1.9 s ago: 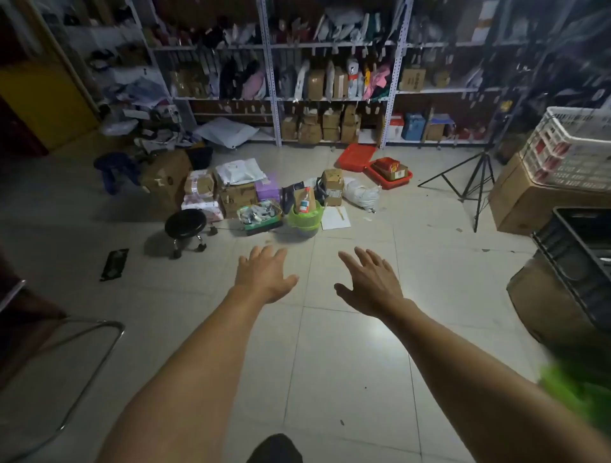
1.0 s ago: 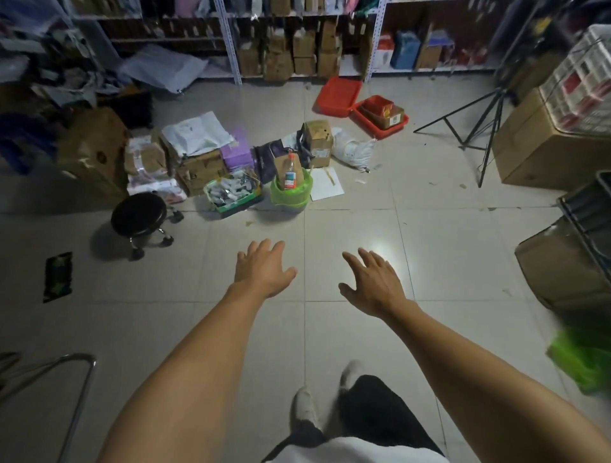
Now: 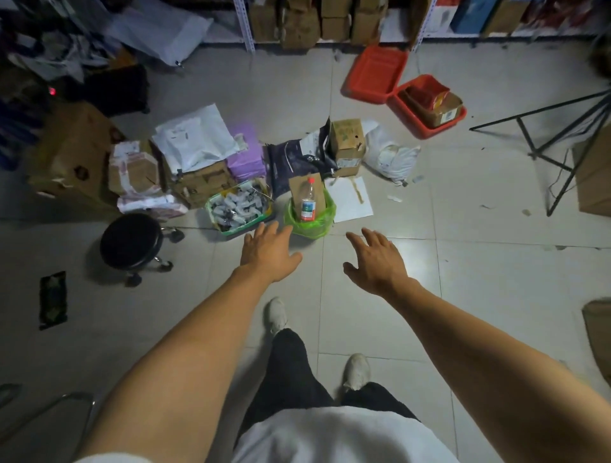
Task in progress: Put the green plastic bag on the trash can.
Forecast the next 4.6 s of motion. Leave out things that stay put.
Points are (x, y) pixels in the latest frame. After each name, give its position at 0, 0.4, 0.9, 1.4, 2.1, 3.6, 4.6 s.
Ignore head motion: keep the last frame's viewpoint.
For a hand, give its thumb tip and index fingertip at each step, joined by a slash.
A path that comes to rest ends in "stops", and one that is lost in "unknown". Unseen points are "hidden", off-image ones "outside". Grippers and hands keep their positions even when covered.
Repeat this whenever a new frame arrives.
left hand: (300, 252)/(287, 224) (283, 211)/(276, 193) (297, 213)/(289, 200) (300, 215)/(294, 201) (307, 214)/(299, 201) (289, 207)/(286, 204) (281, 203)/(281, 202)
right hand: (343, 263)/(350, 230) (318, 226)/(328, 204) (323, 218)/(329, 203) (320, 215)/(327, 203) (309, 213)/(318, 212) (332, 221)/(331, 222) (332, 211)/(331, 204)

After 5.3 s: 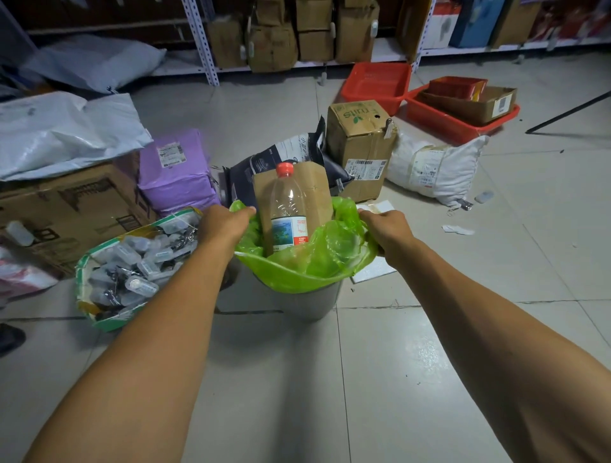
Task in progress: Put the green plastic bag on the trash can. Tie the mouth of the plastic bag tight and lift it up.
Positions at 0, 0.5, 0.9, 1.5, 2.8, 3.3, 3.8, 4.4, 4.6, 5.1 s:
green plastic garbage bag with trash: (307, 258) (299, 247) (300, 245) (298, 246) (296, 215) (294, 208) (302, 203) (295, 195) (296, 190) (304, 184)
left hand: (253, 205)/(238, 221) (232, 187)/(236, 194) (228, 182)/(239, 187) (239, 200)/(232, 200) (241, 174)/(233, 181) (220, 195)/(221, 203) (237, 194)/(236, 180) (221, 172)/(210, 180) (229, 121)/(235, 123) (259, 90)/(273, 71)
right hand: (358, 209)/(362, 226) (353, 193)/(347, 193) (354, 166)/(350, 164) (348, 184)/(342, 190) (345, 155)/(341, 153) (347, 155)/(329, 154) (361, 149)/(358, 159) (360, 105)/(359, 120) (356, 96)/(354, 114) (341, 50)/(336, 52)

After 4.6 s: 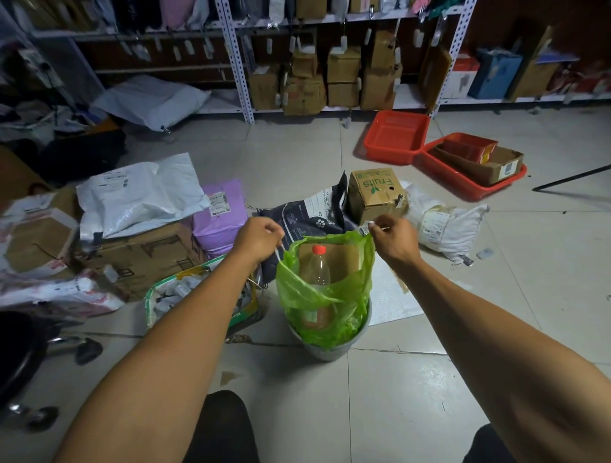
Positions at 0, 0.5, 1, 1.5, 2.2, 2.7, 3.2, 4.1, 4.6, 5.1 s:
green plastic garbage bag with trash: (325, 290) (331, 297) (336, 300) (332, 303) (342, 310) (330, 305) (326, 308) stops
left hand: (281, 232)/(284, 234) (304, 219)/(314, 208) (326, 203)/(327, 198) (321, 219)/(324, 212) (325, 236)/(330, 241) (321, 247)/(327, 247) (319, 245)/(324, 246) (332, 243)/(335, 243) (316, 247)/(320, 243) (315, 252)/(314, 249)
right hand: (370, 221)/(368, 230) (361, 200)/(358, 207) (343, 215)/(342, 218) (316, 228)/(323, 238) (344, 227)/(347, 232) (329, 223)/(329, 224) (317, 234)/(317, 233) (322, 226)/(320, 221) (324, 240)/(320, 245) (316, 256)/(321, 260)

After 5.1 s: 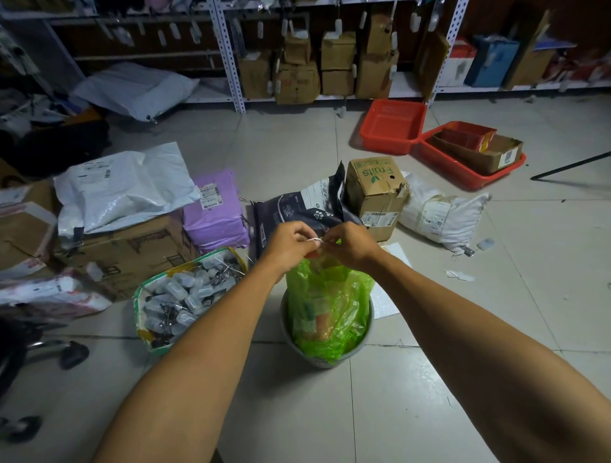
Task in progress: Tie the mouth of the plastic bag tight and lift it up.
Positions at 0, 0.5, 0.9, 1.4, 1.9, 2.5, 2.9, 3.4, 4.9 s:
left hand: (318, 244)/(316, 241) (333, 247)/(329, 246) (319, 234)/(321, 244) (287, 232)/(294, 233) (271, 235)/(274, 236) (332, 211)/(341, 212) (326, 244)/(334, 235) (326, 228)/(330, 229) (332, 243)/(334, 244)
right hand: (319, 248)/(323, 252) (336, 242)/(331, 246) (334, 241)/(333, 242) (349, 245)/(349, 245) (367, 251)/(364, 252) (322, 231)/(321, 231) (330, 222)/(330, 234) (344, 246)/(348, 253) (339, 227)/(345, 236)

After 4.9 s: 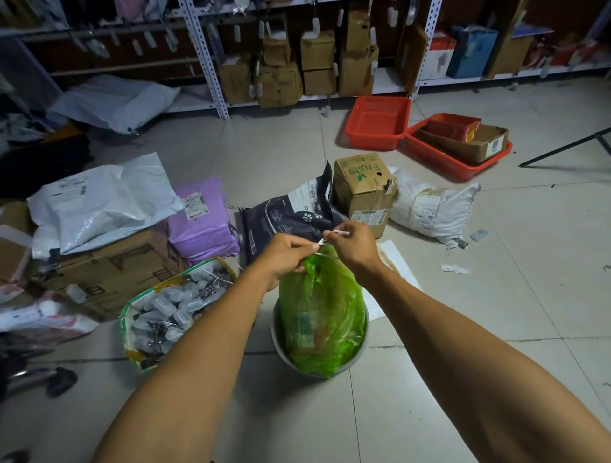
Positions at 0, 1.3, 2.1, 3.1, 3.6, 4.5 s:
left hand: (318, 246)/(321, 247) (309, 253)/(309, 249) (301, 251)/(298, 245) (300, 256)/(302, 250) (306, 260)/(304, 252) (293, 262)/(291, 257)
right hand: (325, 230)/(331, 238) (314, 240)/(320, 243) (305, 255)/(301, 259) (311, 250)/(306, 255) (308, 253)/(303, 261) (314, 261)/(317, 263)

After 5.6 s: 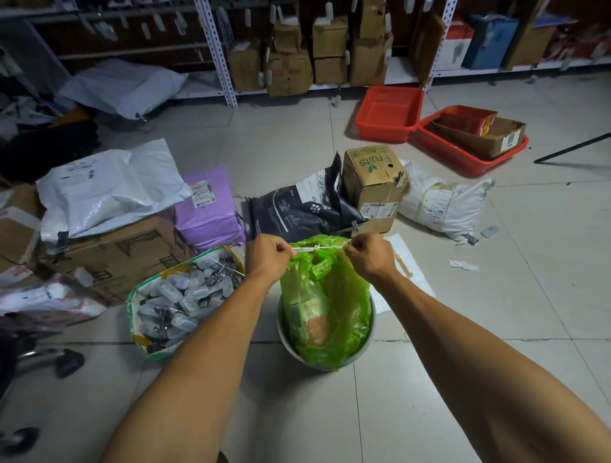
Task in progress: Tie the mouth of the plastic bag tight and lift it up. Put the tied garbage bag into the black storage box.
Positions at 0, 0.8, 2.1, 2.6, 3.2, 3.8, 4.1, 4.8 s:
green plastic garbage bag with trash: (326, 302) (321, 304) (326, 283) (321, 268) (322, 262) (320, 262) (318, 257) outside
small gray trash can: (326, 351) (326, 351) (326, 351) (333, 298) (326, 298) (293, 309) (283, 289) hidden
left hand: (295, 251)/(293, 250) (287, 255)/(292, 244) (270, 283)/(275, 285) (286, 283)/(286, 284) (277, 290)/(284, 293) (269, 300)/(274, 304) (265, 286)/(268, 296) (85, 52)/(100, 83)
right hand: (347, 247)/(347, 256) (311, 260)/(306, 255) (332, 225)/(332, 235) (316, 200)/(316, 207) (317, 180)/(322, 192) (320, 163)/(324, 176) (317, 159)/(323, 170) outside

